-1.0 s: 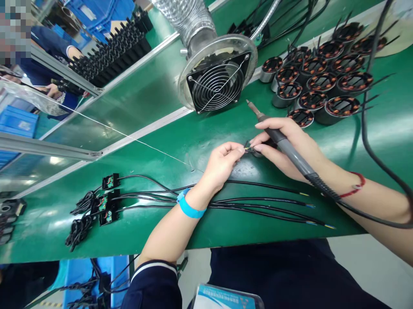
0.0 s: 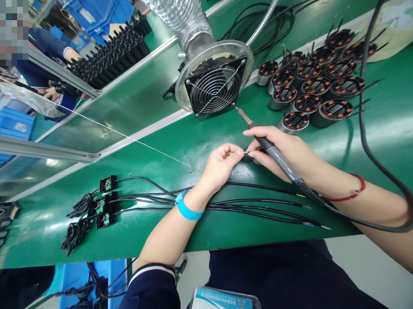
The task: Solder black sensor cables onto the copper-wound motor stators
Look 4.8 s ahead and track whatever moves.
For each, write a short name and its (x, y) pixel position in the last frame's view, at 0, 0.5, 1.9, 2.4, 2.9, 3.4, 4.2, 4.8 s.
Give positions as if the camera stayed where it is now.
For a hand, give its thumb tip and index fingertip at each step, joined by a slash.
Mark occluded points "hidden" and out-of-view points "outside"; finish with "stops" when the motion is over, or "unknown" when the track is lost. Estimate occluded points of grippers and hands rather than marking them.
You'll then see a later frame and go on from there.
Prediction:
gray soldering iron: (275, 154) (276, 154) (269, 156) (276, 152) (293, 157) (297, 147) (274, 162) (270, 160)
copper-wound motor stator: hidden hidden hidden (232, 146) (194, 124) stops
copper-wound motor stator: (294, 123) (294, 123) (294, 123) (294, 123) (294, 123) (277, 132) (252, 146) (253, 151)
black sensor cable with circuit box: (154, 183) (155, 183) (152, 184) (144, 187) (170, 195) stops
left hand: (246, 149)/(241, 155) (247, 149)/(241, 155) (240, 149)/(240, 153) (211, 135)/(212, 138) (229, 144)/(231, 133) (245, 159)/(242, 165) (248, 150)/(239, 158) (248, 154)/(243, 159)
right hand: (249, 150)/(241, 136) (254, 150)/(246, 136) (251, 152)/(242, 137) (254, 145)/(246, 131) (259, 147)/(249, 132) (275, 136)/(264, 128) (259, 151)/(249, 146) (250, 155)/(245, 142)

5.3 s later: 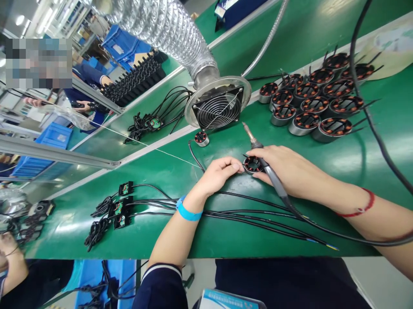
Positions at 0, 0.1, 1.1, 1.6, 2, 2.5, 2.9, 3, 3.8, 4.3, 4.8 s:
gray soldering iron: (271, 175) (271, 176) (307, 154) (324, 157) (334, 155) (333, 158) (346, 169) (341, 174) (316, 153) (314, 163) (311, 165)
copper-wound motor stator: (252, 165) (253, 165) (269, 153) stops
black sensor cable with circuit box: (232, 194) (232, 194) (215, 193) (261, 166) (256, 170) (272, 169) (278, 173) (279, 178) (238, 164) stops
left hand: (247, 164)/(241, 170) (249, 161)/(242, 169) (270, 202)/(265, 201) (268, 172)/(250, 176) (258, 175)/(248, 179) (275, 156)/(272, 182) (297, 165)/(278, 189) (300, 171)/(273, 183) (246, 163)/(247, 167) stops
right hand: (253, 169)/(246, 155) (253, 170)/(244, 157) (281, 147)/(271, 134) (279, 151)/(277, 130) (281, 151)/(280, 129) (279, 159)/(284, 128) (286, 164)/(293, 137) (283, 167)/(290, 141) (278, 147)/(271, 136) (287, 159)/(285, 162) (284, 162)/(283, 164)

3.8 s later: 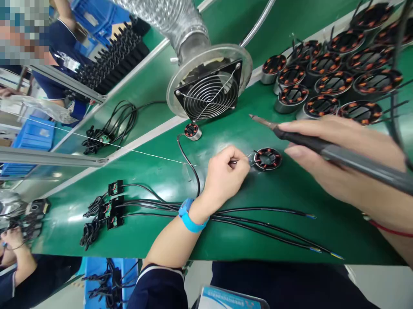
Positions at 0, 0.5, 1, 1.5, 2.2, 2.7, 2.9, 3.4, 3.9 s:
gray soldering iron: (336, 154) (333, 170) (328, 172) (319, 165) (329, 174) (315, 163) (311, 168) (284, 164) (293, 163)
left hand: (243, 161)/(244, 166) (242, 162)/(242, 168) (242, 160)/(242, 167) (242, 159)/(242, 166) (242, 159)/(243, 165) (240, 158)/(242, 165) (240, 157)/(242, 164) (240, 155)/(242, 163) (244, 152)/(243, 158)
right hand: (283, 144)/(275, 130) (295, 163)/(293, 166) (291, 165)/(289, 168) (278, 156)/(270, 145) (296, 164)/(285, 164) (271, 152)/(263, 124) (266, 152)/(255, 133) (258, 151)/(241, 137) (260, 153)/(257, 126)

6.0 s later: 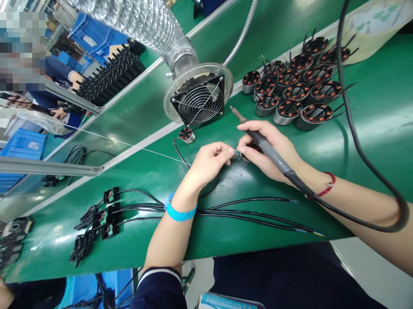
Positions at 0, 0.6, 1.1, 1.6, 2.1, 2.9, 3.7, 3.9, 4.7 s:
gray soldering iron: (271, 154) (257, 152) (308, 168) (300, 183) (300, 180) (257, 155) (273, 152) (277, 150) (282, 153)
copper-wound motor stator: (247, 154) (248, 153) (250, 152) (250, 152) (250, 152) (246, 150) (252, 146) stops
black sensor cable with circuit box: (215, 185) (215, 185) (219, 157) (219, 157) (219, 156) (219, 154) (222, 153) (228, 156) (225, 153)
left hand: (235, 149)/(232, 157) (231, 152)/(227, 157) (233, 154)/(231, 159) (231, 153)/(231, 158) (232, 151)/(230, 157) (231, 149)/(230, 155) (235, 146)/(239, 150) (236, 149)/(242, 152) (231, 150)/(234, 153)
right hand: (239, 148)/(236, 130) (239, 148)/(228, 134) (275, 160)/(269, 149) (270, 175)/(267, 172) (269, 174)/(266, 165) (242, 148)/(231, 133) (243, 147)/(242, 122) (244, 147)/(241, 124) (251, 144)/(247, 120)

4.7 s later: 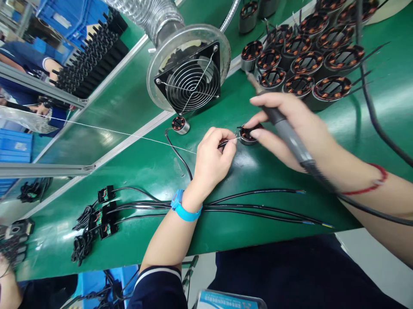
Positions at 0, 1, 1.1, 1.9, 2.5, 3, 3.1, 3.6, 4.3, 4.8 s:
gray soldering iron: (290, 139) (319, 174) (320, 174) (287, 152) (270, 140) (265, 141) (265, 140) (269, 142) (276, 135) (274, 138)
copper-wound motor stator: (250, 134) (252, 132) (252, 132) (248, 134) (245, 136) hidden hidden hidden (254, 151) (254, 151)
black sensor cable with circuit box: (223, 143) (228, 143) (228, 143) (226, 146) (226, 143) (221, 143) (222, 142) (221, 143) (209, 184) (210, 183)
left hand: (230, 139)/(233, 142) (232, 138)/(235, 143) (232, 138)/(234, 143) (231, 138)/(235, 143) (231, 137)/(235, 141) (231, 136)/(232, 141) (232, 136)/(232, 141) (231, 138)/(232, 141) (233, 136)/(230, 144) (239, 136)/(232, 144)
right hand: (253, 130)/(247, 101) (280, 166)/(278, 157) (279, 166)/(276, 157) unknown

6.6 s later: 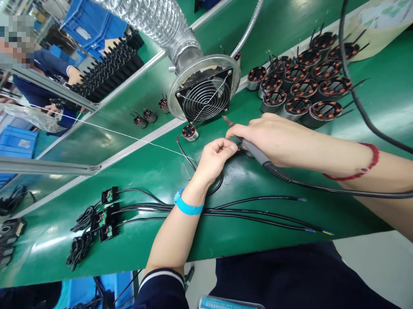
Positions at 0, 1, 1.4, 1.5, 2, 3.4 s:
gray soldering iron: (256, 152) (257, 150) (262, 149) (265, 150) (259, 150) (281, 148)
copper-wound motor stator: (247, 149) (242, 149) (245, 150) (244, 150) hidden (162, 138)
black sensor cable with circuit box: (219, 185) (219, 185) (219, 185) (220, 184) (219, 186) (185, 182)
left hand: (238, 145)/(233, 150) (240, 138)/(228, 149) (234, 139)/(230, 148) (234, 140)/(230, 148) (240, 144)/(232, 148) (141, 135)/(142, 136)
right hand: (244, 144)/(231, 142) (237, 143)/(226, 133) (242, 144)/(234, 127) (242, 144)/(235, 128) (240, 144)/(232, 130) (258, 140)/(245, 133)

